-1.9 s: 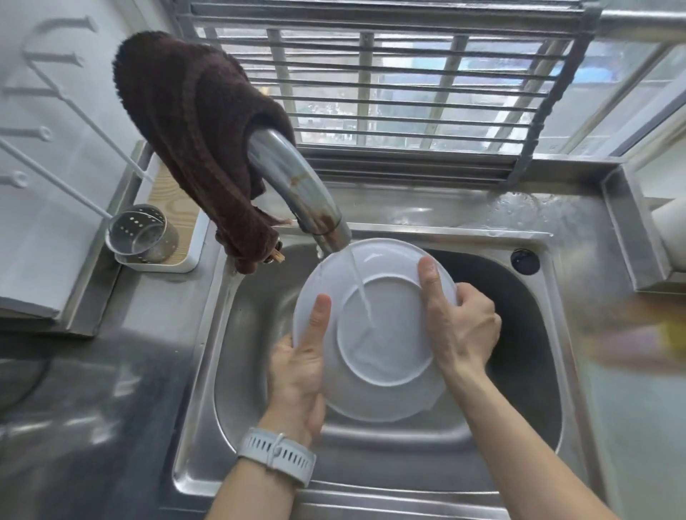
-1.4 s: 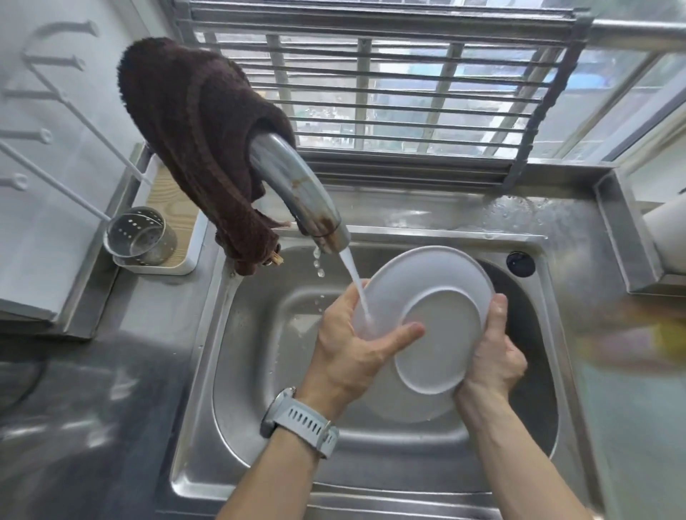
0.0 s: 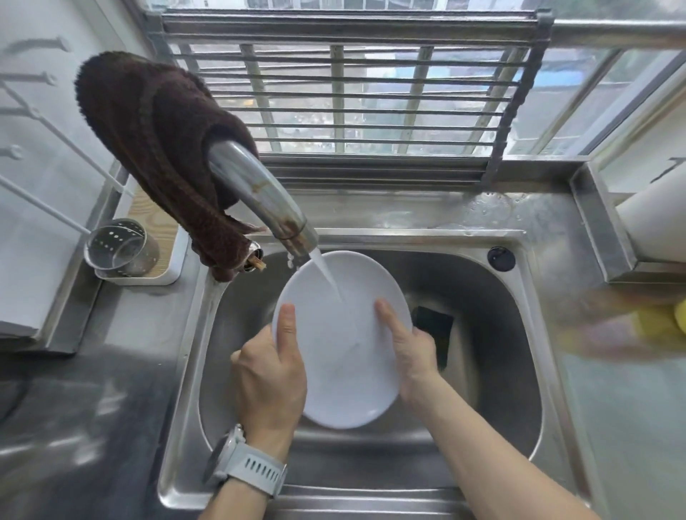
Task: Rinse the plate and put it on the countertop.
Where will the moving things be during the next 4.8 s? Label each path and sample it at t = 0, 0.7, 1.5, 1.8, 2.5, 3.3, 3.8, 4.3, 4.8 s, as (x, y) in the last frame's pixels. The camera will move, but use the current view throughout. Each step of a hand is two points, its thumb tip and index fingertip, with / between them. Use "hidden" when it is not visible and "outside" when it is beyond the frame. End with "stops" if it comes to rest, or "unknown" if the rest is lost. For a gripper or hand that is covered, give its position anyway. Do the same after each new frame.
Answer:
white plate: (343, 339) (402, 362) (384, 353) (454, 395) hidden (557, 478) hidden outside outside
left hand: (283, 304)/(289, 362) (318, 298)/(328, 343) (304, 335)/(299, 337) (304, 345)/(303, 351) (255, 392)/(236, 392) (295, 385)/(292, 378) (541, 277)/(535, 272) (652, 410)/(627, 387) (685, 420)/(656, 384)
right hand: (376, 302)/(377, 324) (460, 314)/(463, 333) (454, 330)/(457, 338) (505, 353)/(524, 375) (558, 400)/(573, 412) (557, 393)/(574, 413) outside outside outside

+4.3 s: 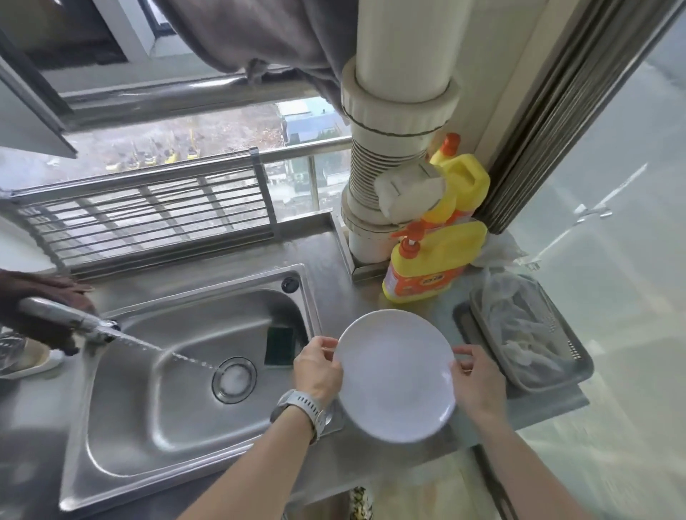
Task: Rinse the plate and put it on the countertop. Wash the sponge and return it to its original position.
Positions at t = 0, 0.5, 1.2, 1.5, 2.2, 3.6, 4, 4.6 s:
white plate: (394, 375) (414, 364) (393, 355) stops
green sponge: (280, 345) (280, 345) (280, 345) (280, 345) (280, 345) (258, 240) (287, 239) (293, 226)
left hand: (340, 353)/(336, 344) (360, 353)/(356, 338) (34, 359)/(61, 353) outside/(47, 325) (139, 375)/(159, 383) (248, 255)/(253, 253) (266, 269)/(269, 264) (354, 265)/(363, 251)
right hand: (452, 363)/(452, 353) (466, 361)/(469, 347) (84, 266)/(95, 287) (37, 284)/(56, 303) (186, 314)/(202, 308) (276, 253)/(264, 239) (311, 246)/(294, 237) (420, 254)/(441, 263)

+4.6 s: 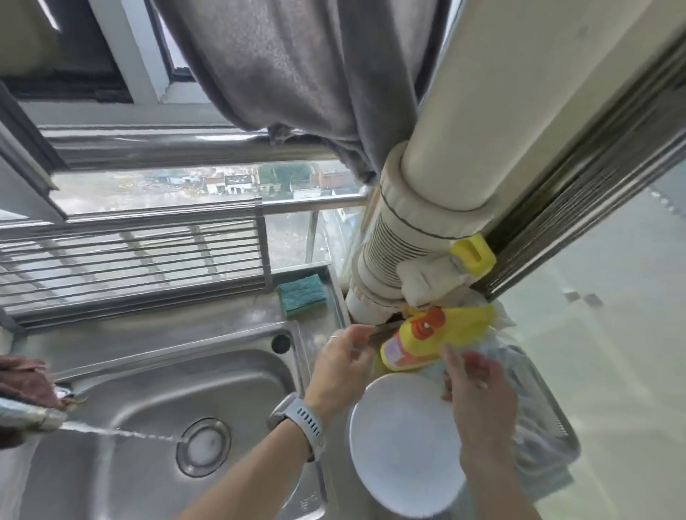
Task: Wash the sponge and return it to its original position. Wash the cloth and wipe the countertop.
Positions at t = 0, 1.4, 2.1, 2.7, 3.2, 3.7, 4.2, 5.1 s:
green sponge: (302, 295) (278, 298) (268, 298) (275, 297) stops
dark brown cloth: (24, 391) (24, 391) (24, 391) (24, 391) (24, 391) outside (105, 465) (143, 437)
yellow detergent bottle with pump: (434, 336) (330, 330) (316, 285) stops
left hand: (367, 344)/(376, 327) (263, 316)/(276, 288) (245, 318)/(266, 287) (257, 325)/(275, 291) (92, 463)/(109, 454) outside outside/(47, 518) (154, 463)/(122, 423)
right hand: (444, 346)/(462, 354) (347, 332)/(355, 307) (323, 278)/(328, 269) (314, 266)/(332, 255) (132, 402)/(137, 404) outside (134, 403)/(148, 386) (98, 424)/(97, 426)

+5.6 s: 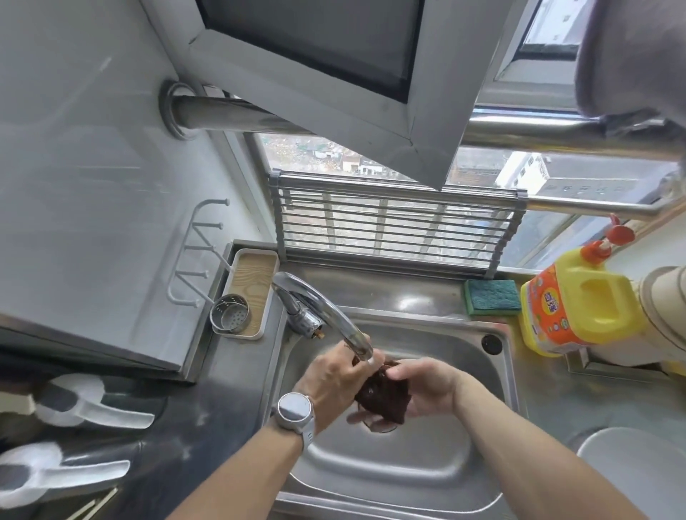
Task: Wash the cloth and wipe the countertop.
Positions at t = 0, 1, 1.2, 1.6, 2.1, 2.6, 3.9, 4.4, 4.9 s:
white plate: (638, 479) (638, 479) (638, 479) (638, 479) (638, 479) (638, 479) (638, 479) (638, 479) outside
dark brown cloth: (384, 393) (379, 391) (378, 386) (385, 379) (381, 381) (384, 399) (458, 422) (553, 384) (560, 399)
left hand: (362, 380)/(375, 354) (373, 396)/(364, 395) (374, 397)/(366, 398) (362, 370)/(372, 367) (367, 378)/(367, 370) (357, 380)/(364, 370) (441, 417)/(425, 409) (528, 395)/(529, 376) (564, 428)/(569, 398)
right hand: (375, 379)/(347, 378) (389, 401)/(396, 392) (392, 396)/(396, 386) (385, 382)/(392, 378) (385, 371)/(381, 358) (354, 415)/(356, 425) (469, 441)/(462, 416) (622, 410)/(629, 397) outside

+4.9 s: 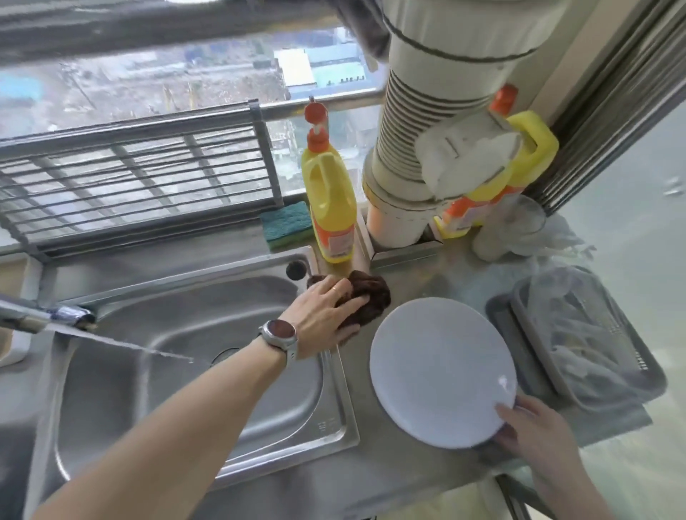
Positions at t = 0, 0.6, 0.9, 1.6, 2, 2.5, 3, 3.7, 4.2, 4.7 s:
white plate: (443, 372) hidden hidden outside outside outside outside (534, 382) (564, 393) (589, 384)
dark brown cloth: (354, 297) hidden hidden (517, 437) (434, 282) (454, 399) (470, 392) (394, 332) (390, 299) (427, 353)

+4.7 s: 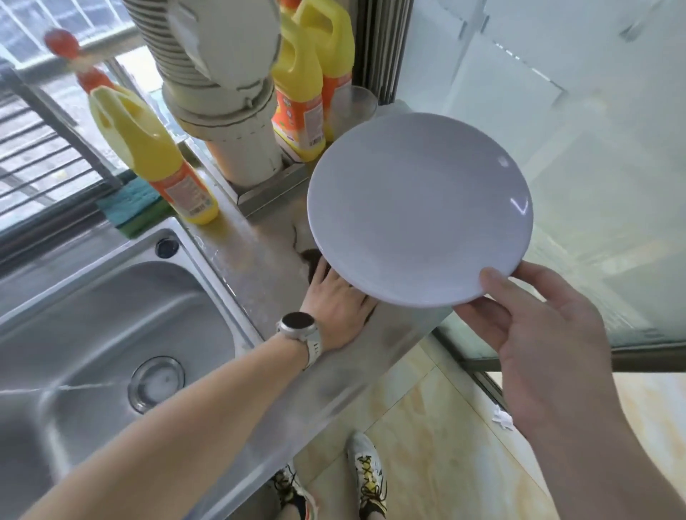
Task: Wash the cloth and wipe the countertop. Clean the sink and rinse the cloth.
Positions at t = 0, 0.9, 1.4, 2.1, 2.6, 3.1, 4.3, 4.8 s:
white plate: (419, 209) (327, 255) (335, 248) (343, 242) stops
dark brown cloth: (322, 268) (299, 349) (295, 378) outside (112, 518) outside outside outside
left hand: (369, 292)/(374, 276) (316, 375)/(320, 336) (313, 401)/(306, 359) outside outside outside outside outside
right hand: (487, 268)/(491, 256) (376, 291)/(381, 279) (374, 284)/(385, 278) outside outside/(114, 515) outside outside outside

